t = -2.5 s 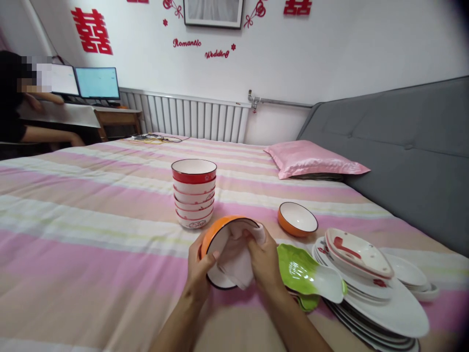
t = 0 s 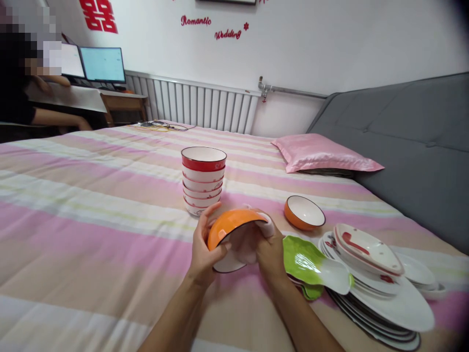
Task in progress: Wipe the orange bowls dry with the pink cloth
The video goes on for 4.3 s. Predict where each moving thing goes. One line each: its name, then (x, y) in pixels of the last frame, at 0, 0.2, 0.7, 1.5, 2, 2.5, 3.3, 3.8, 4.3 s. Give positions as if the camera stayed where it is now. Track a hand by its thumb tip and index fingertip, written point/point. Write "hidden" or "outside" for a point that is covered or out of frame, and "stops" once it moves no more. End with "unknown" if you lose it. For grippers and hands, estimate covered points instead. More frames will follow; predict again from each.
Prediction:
orange bowl with white inside: (236, 237) (235, 235) (231, 232) (240, 242) (237, 238) (227, 230) (215, 220) (216, 222) (226, 223)
pale pink cloth: (253, 238) (246, 240) (240, 240) (260, 234) (268, 224) (244, 233) (233, 244) (272, 215) (227, 241)
left hand: (233, 243)/(219, 204) (229, 241)/(215, 205) (219, 233)/(210, 204) (236, 252)/(242, 217) (227, 245)/(229, 213) (212, 235)/(215, 212) (201, 225)/(201, 210) (201, 219)/(199, 207) (212, 220)/(211, 210)
right hand: (252, 229)/(250, 212) (246, 225)/(245, 219) (234, 231)/(236, 223) (265, 234)/(249, 215) (256, 226)/(254, 207) (239, 227)/(237, 221) (231, 240)/(225, 235) (274, 218)/(276, 202) (234, 258)/(221, 226)

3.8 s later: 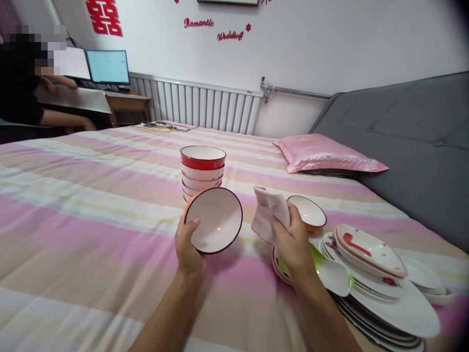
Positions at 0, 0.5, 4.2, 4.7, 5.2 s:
orange bowl with white inside: (213, 220) (223, 221) (228, 231) (231, 226) (233, 228)
pale pink cloth: (270, 214) (223, 239) (219, 251) (234, 255) (228, 255)
left hand: (197, 217)/(196, 205) (209, 217)/(209, 208) unknown
right hand: (272, 217)/(274, 201) (230, 256)/(217, 223) (228, 265)/(213, 244) (221, 245)/(216, 237) unknown

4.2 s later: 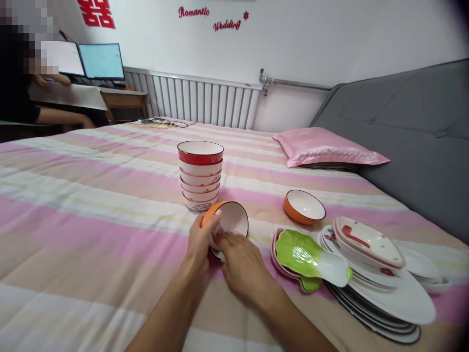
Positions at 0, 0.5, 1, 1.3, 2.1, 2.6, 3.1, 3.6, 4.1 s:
orange bowl with white inside: (226, 226) (230, 221) (231, 223) (228, 227) (226, 222) (229, 218) (229, 219) (230, 225) (238, 219)
pale pink cloth: (218, 245) (233, 250) (227, 249) (223, 249) (220, 237) (229, 239) (222, 238) (226, 244) (250, 230)
right hand: (227, 259)/(212, 239) (219, 240)/(215, 232) unknown

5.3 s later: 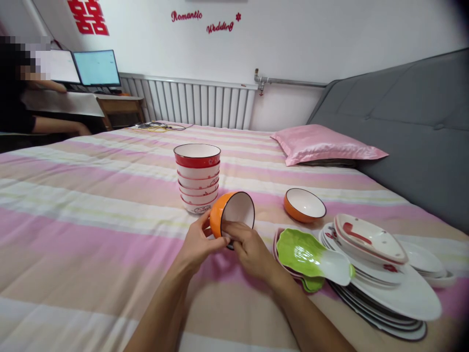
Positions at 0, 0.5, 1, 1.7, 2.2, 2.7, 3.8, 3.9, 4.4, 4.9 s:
orange bowl with white inside: (233, 218) (234, 221) (235, 221) (239, 220) (234, 217) (235, 245) (229, 245) (229, 245) (227, 234) (225, 231)
pale pink cloth: (228, 238) (234, 219) (234, 231) (250, 233) (235, 238) (246, 211) (237, 211) (236, 212) (240, 216) (236, 223)
left hand: (229, 239)/(225, 210) (231, 238)/(227, 213) (231, 238)/(227, 213) (238, 249)/(232, 206) (232, 238)/(226, 209) (223, 222)/(230, 234) (221, 221)/(215, 240) (223, 222)/(214, 241) (223, 225)/(219, 230) (221, 229)/(217, 217)
right hand: (233, 241)/(212, 225) (236, 232)/(226, 220) (232, 232)/(223, 218) (243, 215)/(240, 208) (247, 236)/(224, 227) (258, 218)/(238, 211) (234, 230)/(222, 218) (233, 231)/(222, 219) (237, 236)/(224, 224) (233, 239)/(222, 230)

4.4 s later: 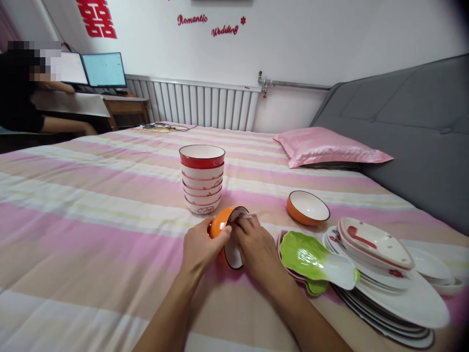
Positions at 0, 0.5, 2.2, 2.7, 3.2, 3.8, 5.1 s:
orange bowl with white inside: (231, 235) (229, 231) (235, 230) (225, 227) (223, 237) (234, 236) (241, 238)
pale pink cloth: (244, 217) (240, 224) (250, 246) (267, 220) (231, 221) (245, 220) (253, 228)
left hand: (227, 225)/(223, 230) (226, 229)/(221, 217) (232, 234)/(227, 215) (225, 228)/(213, 212) (228, 238)/(222, 226) (236, 249)/(233, 216) (246, 257)/(234, 211)
right hand: (241, 236)/(228, 225) (237, 239)/(226, 230) (243, 222)/(242, 227) (273, 207)/(270, 195) (226, 242)/(220, 226) (244, 222)/(233, 210) (250, 217)/(237, 213)

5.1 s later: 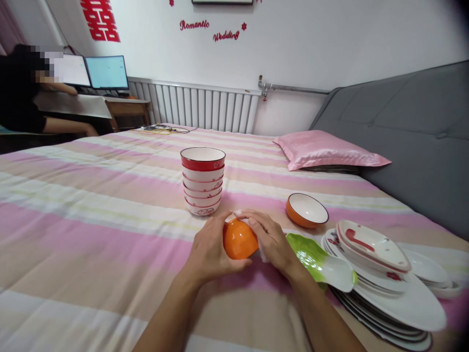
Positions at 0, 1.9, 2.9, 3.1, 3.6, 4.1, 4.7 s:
pale pink cloth: (253, 230) (266, 229) (257, 231) (264, 240) (266, 244) (270, 246) (257, 232)
left hand: (246, 259)/(234, 213) (227, 260)/(230, 217) (225, 265)/(236, 223) (225, 265)/(237, 224) (225, 268)/(239, 229) (226, 268)/(240, 228) (226, 263)/(237, 224)
right hand: (250, 219)/(237, 215) (269, 208)/(250, 210) (254, 230)/(239, 220) (265, 228)/(243, 214) (270, 259)/(242, 220) (278, 273)/(245, 220) (252, 244)/(235, 220)

